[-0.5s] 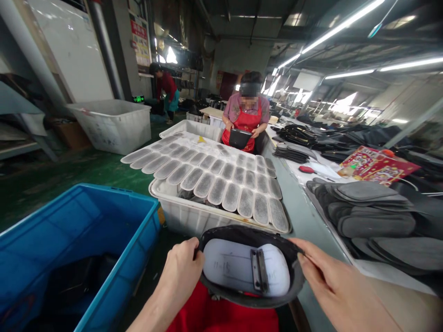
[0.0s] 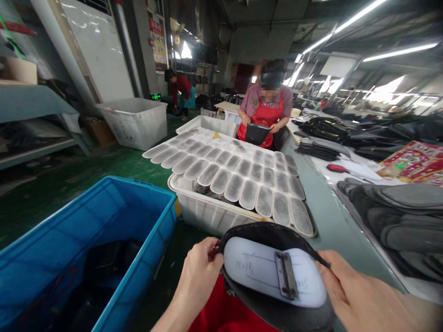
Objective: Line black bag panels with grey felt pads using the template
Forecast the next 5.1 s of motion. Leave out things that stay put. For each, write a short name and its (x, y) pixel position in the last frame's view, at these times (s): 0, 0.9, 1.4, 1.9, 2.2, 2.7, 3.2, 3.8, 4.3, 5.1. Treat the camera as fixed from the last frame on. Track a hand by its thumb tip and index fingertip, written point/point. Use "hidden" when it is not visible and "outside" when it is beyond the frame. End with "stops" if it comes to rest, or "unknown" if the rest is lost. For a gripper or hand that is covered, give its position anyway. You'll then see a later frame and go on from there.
white oval hinged template: (273, 271) (275, 269) (276, 269) (277, 270) (280, 268) (272, 266) (273, 266) (280, 271) (285, 273) (282, 274)
black bag panel shell: (273, 236) (275, 235) (277, 233) (278, 245) (280, 238) (270, 231) (273, 240) (281, 246) (288, 247) (286, 247)
left hand: (218, 256)/(225, 258) (223, 251)/(234, 244) (227, 250)/(237, 240) (230, 251)/(226, 240) (229, 250)/(226, 240) (227, 252)/(227, 242) (227, 252)/(227, 242) (238, 239)/(236, 234) (267, 237)/(265, 248) (270, 238)/(270, 247)
right hand: (322, 266)/(318, 268) (309, 266)/(321, 275) (308, 263)/(321, 274) (327, 272)/(330, 284) (334, 267)/(334, 277) (315, 262)/(316, 264) (329, 275)/(326, 278) (329, 267)/(328, 276) (314, 256)/(325, 270) (303, 249)/(298, 257)

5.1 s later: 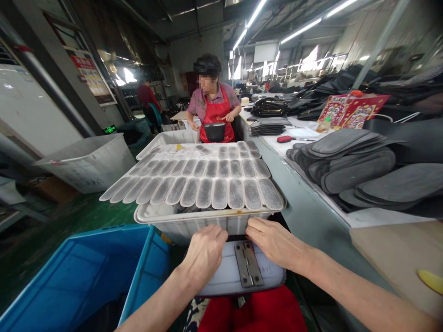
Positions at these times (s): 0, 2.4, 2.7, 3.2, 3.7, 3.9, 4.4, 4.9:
white oval hinged template: (237, 269) (235, 263) (232, 260) (233, 260) (233, 264) (234, 265) (235, 265) (238, 262)
left hand: (220, 237)/(224, 246) (204, 248)/(199, 255) (188, 254)/(179, 273) (186, 252)/(181, 272) (190, 248)/(190, 257) (192, 245)/(189, 260) (186, 243)/(187, 262) (189, 266)/(184, 284)
right hand: (251, 234)/(250, 243) (260, 255)/(246, 242) (235, 264)/(201, 255) (221, 272)/(200, 259) (222, 278)/(201, 264) (223, 279)/(202, 267) (220, 280)/(202, 266) (222, 274)/(206, 266)

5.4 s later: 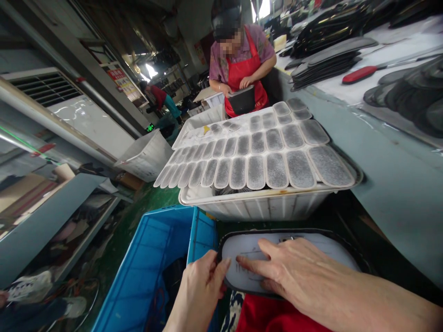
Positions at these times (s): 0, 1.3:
white oval hinged template: (284, 264) (272, 249)
black bag panel shell: (284, 231) (268, 220)
left hand: (226, 256)/(221, 276) (219, 243)/(221, 258)
right hand: (266, 272)/(242, 263) (325, 220)/(368, 253)

